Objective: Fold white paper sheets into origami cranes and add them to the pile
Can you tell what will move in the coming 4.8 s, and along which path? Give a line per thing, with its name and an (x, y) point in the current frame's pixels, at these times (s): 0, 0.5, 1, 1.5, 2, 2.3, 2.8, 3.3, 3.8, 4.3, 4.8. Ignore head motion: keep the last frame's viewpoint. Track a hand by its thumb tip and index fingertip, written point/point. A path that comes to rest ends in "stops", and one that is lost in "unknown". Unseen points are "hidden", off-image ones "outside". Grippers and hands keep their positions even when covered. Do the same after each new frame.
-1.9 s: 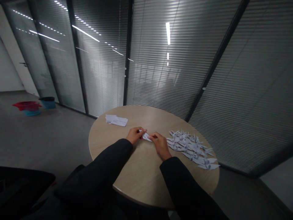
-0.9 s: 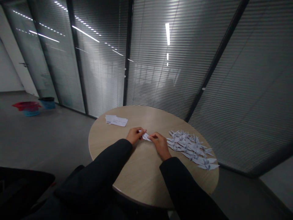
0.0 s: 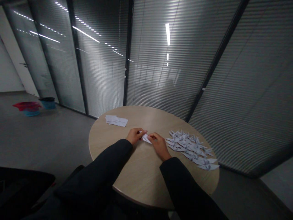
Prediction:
left hand: (148, 132)/(145, 135) (149, 133)/(147, 137) (149, 135)/(148, 138) (150, 136)/(149, 138) (148, 135)/(147, 134) (147, 135)/(146, 133) (150, 137)/(148, 137) (151, 142)/(149, 135) (150, 138)/(148, 137) stops

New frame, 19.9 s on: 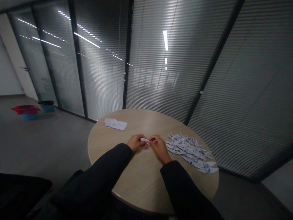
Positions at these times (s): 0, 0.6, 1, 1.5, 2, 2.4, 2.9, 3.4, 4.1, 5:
left hand: (148, 142)/(148, 142) (148, 143)/(147, 142) (147, 143)/(148, 137) (148, 143)/(148, 139) (147, 143)/(148, 141) (148, 143)/(148, 141) (147, 143)/(147, 140) (147, 143)/(147, 138) (146, 144)/(146, 137) (146, 142)/(146, 135)

